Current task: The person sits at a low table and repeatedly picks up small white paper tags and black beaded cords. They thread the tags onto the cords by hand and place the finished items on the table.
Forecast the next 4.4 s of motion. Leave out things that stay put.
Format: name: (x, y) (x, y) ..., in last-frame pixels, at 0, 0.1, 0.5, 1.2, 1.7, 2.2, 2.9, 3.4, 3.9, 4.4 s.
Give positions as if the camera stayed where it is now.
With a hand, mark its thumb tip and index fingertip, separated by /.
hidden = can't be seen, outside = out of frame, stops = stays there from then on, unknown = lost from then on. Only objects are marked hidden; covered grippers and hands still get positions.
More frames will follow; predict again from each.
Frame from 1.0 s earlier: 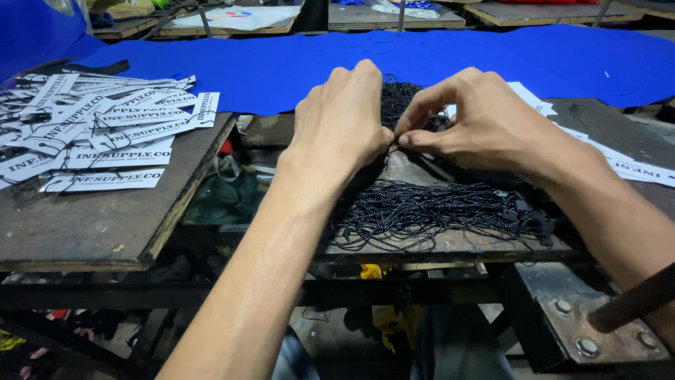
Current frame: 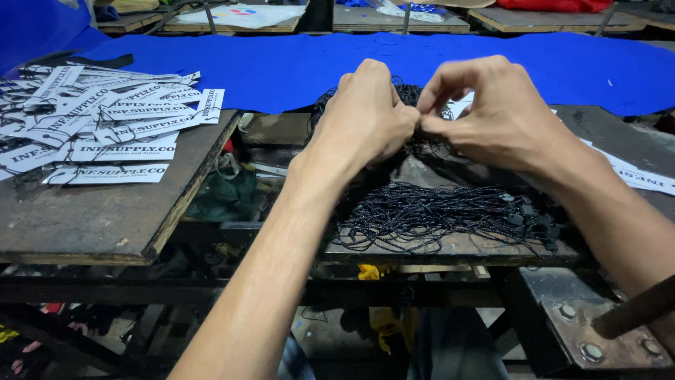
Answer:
black beaded cord with plastic fastener: hidden hidden hidden hidden hidden hidden (415, 117) (414, 104) (421, 102) (426, 103)
left hand: (385, 124)/(380, 129) (396, 123)/(387, 140) (381, 126)/(387, 148) (351, 125)/(357, 142) (387, 148)/(401, 154) (398, 142)/(393, 140) (399, 107)/(399, 121) (410, 95)/(414, 99) (427, 97)/(419, 100) (422, 99)/(423, 103)
right hand: (423, 120)/(421, 122) (420, 133)/(413, 130) (414, 130)/(412, 129) (435, 110)/(430, 107) (439, 132)/(415, 147) (414, 143)/(415, 142) (426, 136)/(426, 132) (417, 102)/(413, 97) (418, 106)/(423, 96) (421, 96)/(425, 100)

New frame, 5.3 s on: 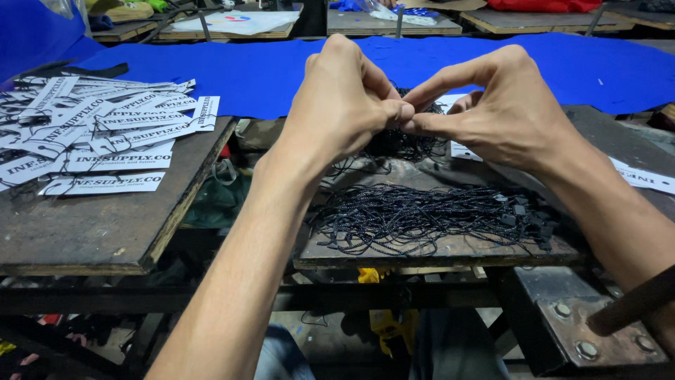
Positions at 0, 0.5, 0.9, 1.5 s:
black beaded cord with plastic fastener: (407, 118) (414, 109) (421, 99) (430, 86)
left hand: (411, 110)/(398, 115) (428, 99)/(406, 108) (430, 126)/(406, 108) (412, 120)/(412, 135)
right hand: (400, 124)/(401, 112) (403, 102)/(407, 99) (417, 103)/(427, 86) (433, 81)/(442, 75)

